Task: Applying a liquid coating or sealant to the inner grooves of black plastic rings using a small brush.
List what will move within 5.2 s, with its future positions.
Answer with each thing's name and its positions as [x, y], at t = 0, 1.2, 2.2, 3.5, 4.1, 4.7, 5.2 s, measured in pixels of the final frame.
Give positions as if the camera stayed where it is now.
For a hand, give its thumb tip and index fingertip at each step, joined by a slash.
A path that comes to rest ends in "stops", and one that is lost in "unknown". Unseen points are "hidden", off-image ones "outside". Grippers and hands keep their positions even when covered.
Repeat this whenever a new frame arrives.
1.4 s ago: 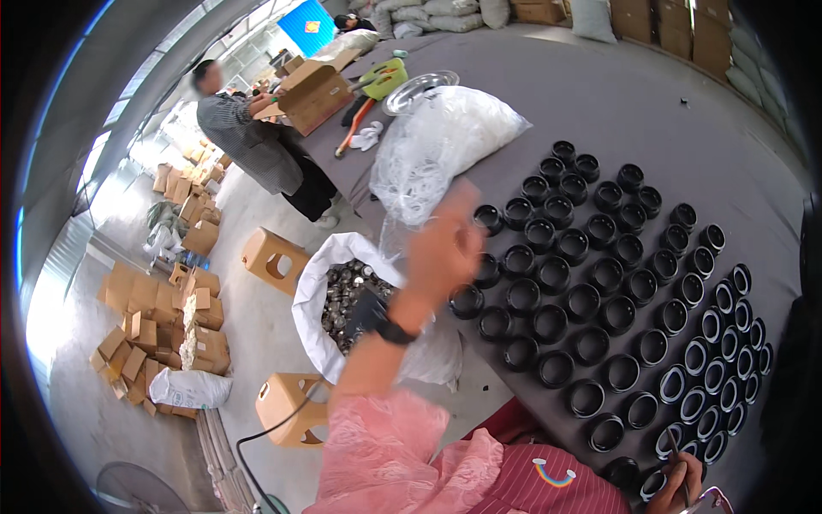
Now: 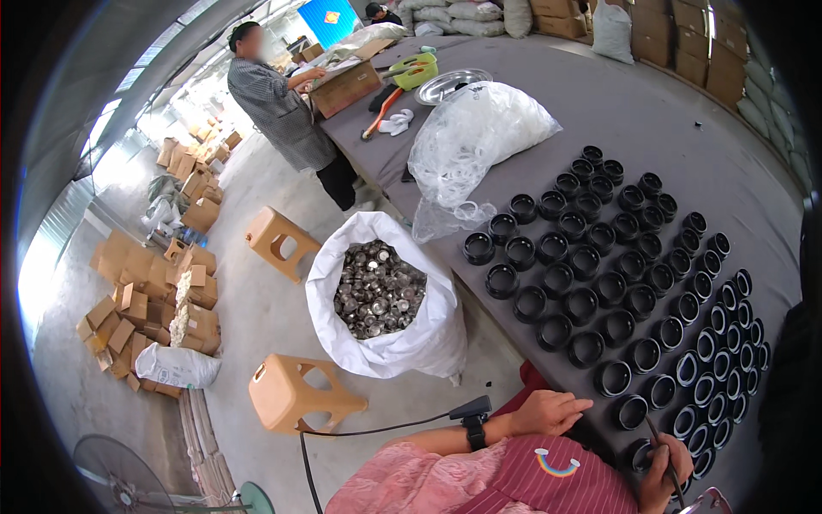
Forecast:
thin brown stick brush: [665, 460] [668, 456] [668, 465] [694, 471] [700, 462] [716, 485] [711, 439]
black plastic ring: hidden hidden hidden [683, 418] [678, 419] [668, 434] [674, 422]
left hand: [578, 414]/[591, 400] [578, 413]/[591, 402] [578, 418]/[589, 407] [656, 421]/[669, 416] [656, 418]/[659, 418] [669, 415]/[668, 413] [668, 360]/[676, 357]
right hand: [664, 445]/[662, 432] [659, 440]/[660, 426] [666, 455]/[666, 446] [682, 434]/[681, 432] [695, 422]/[694, 423] [717, 445]/[710, 442] [697, 403]/[695, 400]

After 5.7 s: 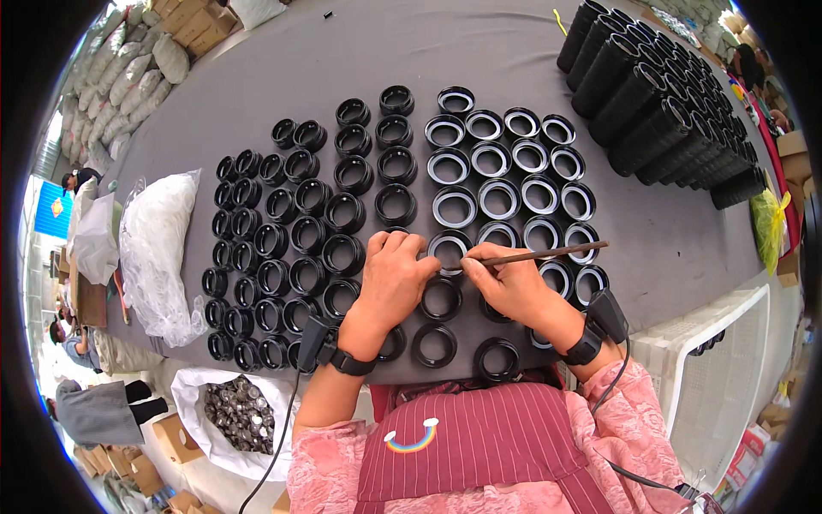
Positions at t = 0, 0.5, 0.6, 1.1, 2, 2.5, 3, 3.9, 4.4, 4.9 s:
thin brown stick brush: [529, 256] [523, 223] [515, 239] [565, 220] [560, 244] [562, 213] [612, 228] [509, 200] [493, 175] [585, 155]
left hand: [431, 271]/[434, 266] [432, 270]/[436, 267] [433, 270]/[436, 267] [432, 268]/[434, 263] [473, 261]/[477, 257] [473, 260]/[475, 259] [479, 252]/[479, 252] [428, 228]/[434, 222] [433, 228]/[437, 222] [431, 206]/[429, 207]
right hand: [468, 264]/[467, 261] [475, 243]/[478, 242] [469, 239]/[471, 236] [498, 217]/[491, 220] [505, 248]/[503, 248] [519, 225]/[521, 228] [552, 211]/[542, 215] [461, 214]/[461, 213] [466, 187]/[470, 190] [522, 154]/[513, 168]

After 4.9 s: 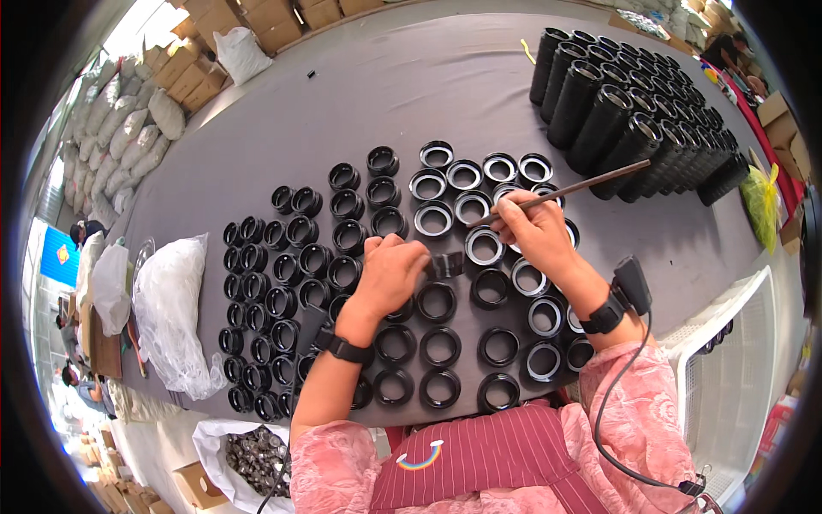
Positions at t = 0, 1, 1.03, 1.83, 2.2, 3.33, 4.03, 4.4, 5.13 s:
thin brown stick brush: [560, 193] [534, 214] [531, 211] [581, 204] [530, 197] [467, 183] [521, 182] [514, 172] [484, 160]
black plastic ring: [444, 266] hidden hidden hidden [428, 267] stops
black plastic ring: [485, 245] [485, 246] [484, 246] [494, 253] [469, 251] stops
left hand: [424, 259]/[423, 260] [464, 267]/[464, 263] [463, 267]/[463, 264] [469, 250]/[466, 250] [424, 232]/[422, 227] [419, 238]/[421, 237] [445, 218]/[448, 210] [459, 232]/[457, 223] [456, 230]/[453, 223]
right hand: [500, 202]/[494, 215] [497, 241]/[498, 248] [498, 241]/[500, 247] [526, 207]/[517, 216] [479, 208]/[478, 214] [429, 207]/[432, 214] [479, 197]/[479, 201] [475, 196]/[474, 205] [479, 187]/[487, 192]

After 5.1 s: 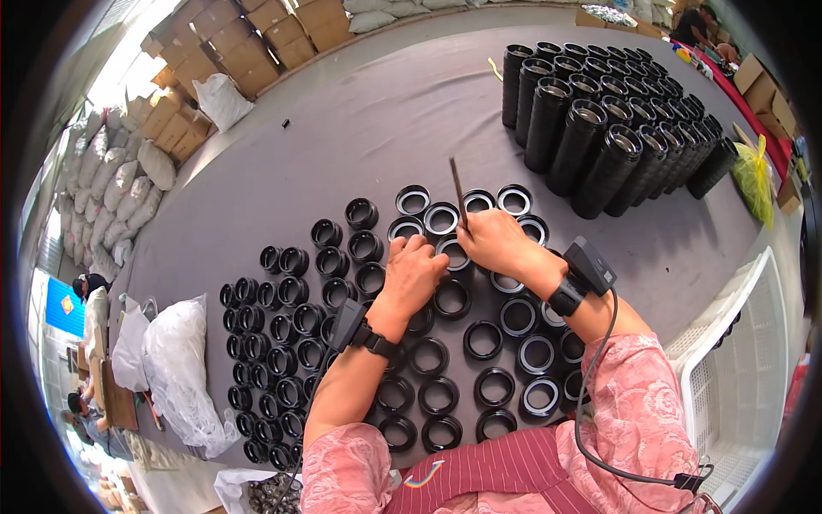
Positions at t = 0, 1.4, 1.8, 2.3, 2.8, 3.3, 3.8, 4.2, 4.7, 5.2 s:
thin brown stick brush: [460, 200] [473, 192] [449, 200] [420, 193] [484, 163] [487, 177] [475, 187] [453, 169] [513, 160] [478, 160]
black plastic ring: [453, 254] [444, 276] stops
black plastic ring: [442, 218] [442, 218] [442, 218] [442, 218] [442, 218] [442, 218] [442, 227] [444, 228] [453, 224] [440, 237]
left hand: [442, 273]/[438, 268] [388, 247]/[392, 242] [396, 254]/[398, 250] [399, 258]/[399, 253] [401, 249]/[400, 245] [409, 230]/[409, 221] [427, 247]/[429, 237] [429, 243]/[430, 238] [432, 231]/[431, 229] [403, 215]/[395, 204]
right hand: [458, 229]/[467, 232] [457, 225]/[460, 233] [417, 224]/[421, 231] [413, 217]/[418, 215] [436, 184]/[435, 197] [453, 201]/[453, 209] [445, 213]/[446, 222] [447, 196]/[452, 197] [464, 172]/[460, 184] [441, 176]/[440, 187]

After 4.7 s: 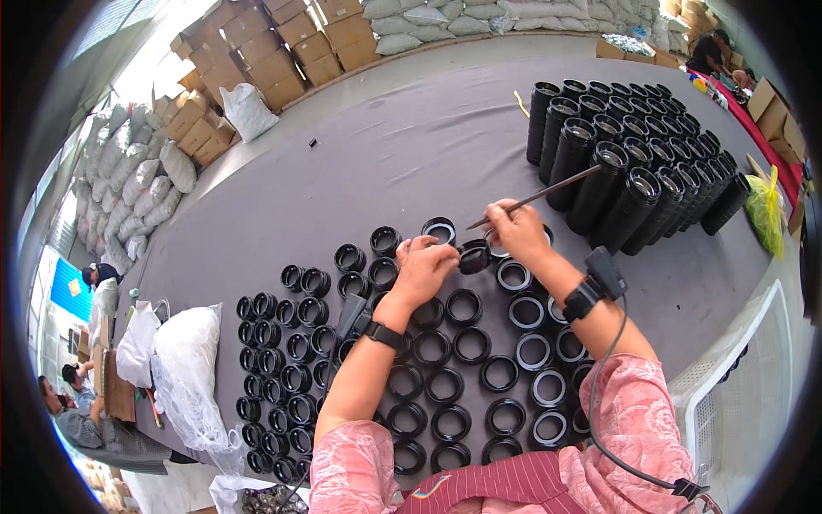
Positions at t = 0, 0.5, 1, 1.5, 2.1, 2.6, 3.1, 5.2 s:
thin brown stick brush: [534, 197] [501, 195] [486, 200] [475, 196] [463, 186] [509, 171] [555, 191] [635, 431]
black plastic ring: [473, 257] [459, 268] [460, 262] [466, 268] stops
black plastic ring: [438, 231] [438, 231] [438, 231] [441, 235] [443, 236] [444, 234] [425, 244] [416, 247]
left hand: [452, 262]/[451, 260] [424, 245]/[417, 233] [425, 269]/[423, 256] [430, 251]/[430, 242] [432, 252]/[433, 247] [430, 238]/[430, 239] [429, 243]/[429, 232] [508, 372]/[505, 337]
right hand: [487, 207]/[482, 218] [464, 210]/[463, 220] [461, 230]/[463, 236] [446, 220]/[447, 224] [447, 208]/[448, 210] [466, 190]/[467, 200] [512, 209]/[508, 219] [589, 427]/[583, 425]

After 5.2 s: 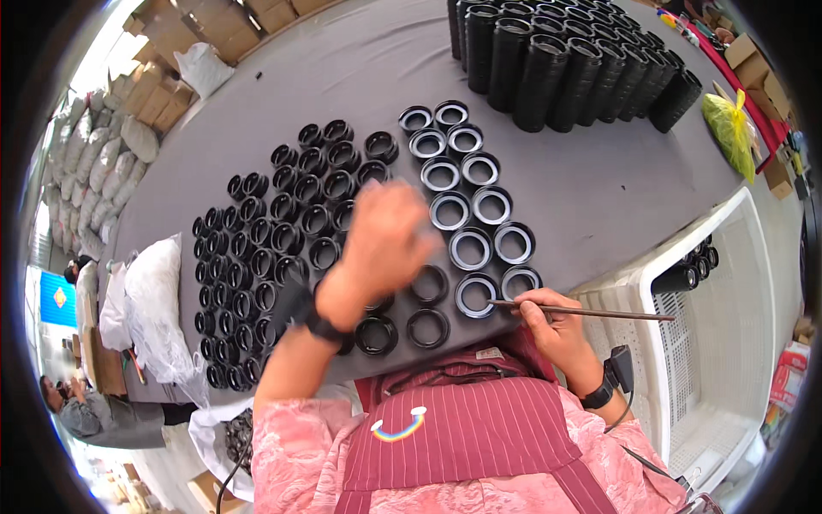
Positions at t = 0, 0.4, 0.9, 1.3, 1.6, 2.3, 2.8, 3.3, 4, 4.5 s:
thin brown stick brush: [581, 311] [569, 314] [561, 309] [552, 301] [551, 321] [603, 306] [587, 304] [587, 284] [620, 288] [600, 318]
left hand: [426, 242]/[417, 205] [451, 344]/[454, 291] [460, 328]/[463, 313] [458, 323]/[461, 314] [460, 324]/[463, 316] [457, 283]/[454, 280] [498, 313]/[503, 297] [498, 312]/[498, 303] [505, 309]/[503, 304] [476, 275]/[473, 270]
right hand: [524, 304]/[517, 301] [513, 312]/[506, 310] [500, 311]/[497, 310] [494, 310]/[499, 309] [484, 297]/[486, 294] [550, 292]/[541, 291] [534, 297]/[529, 299] [542, 293]/[543, 297] [572, 273]/[561, 276] [562, 295]/[550, 292]

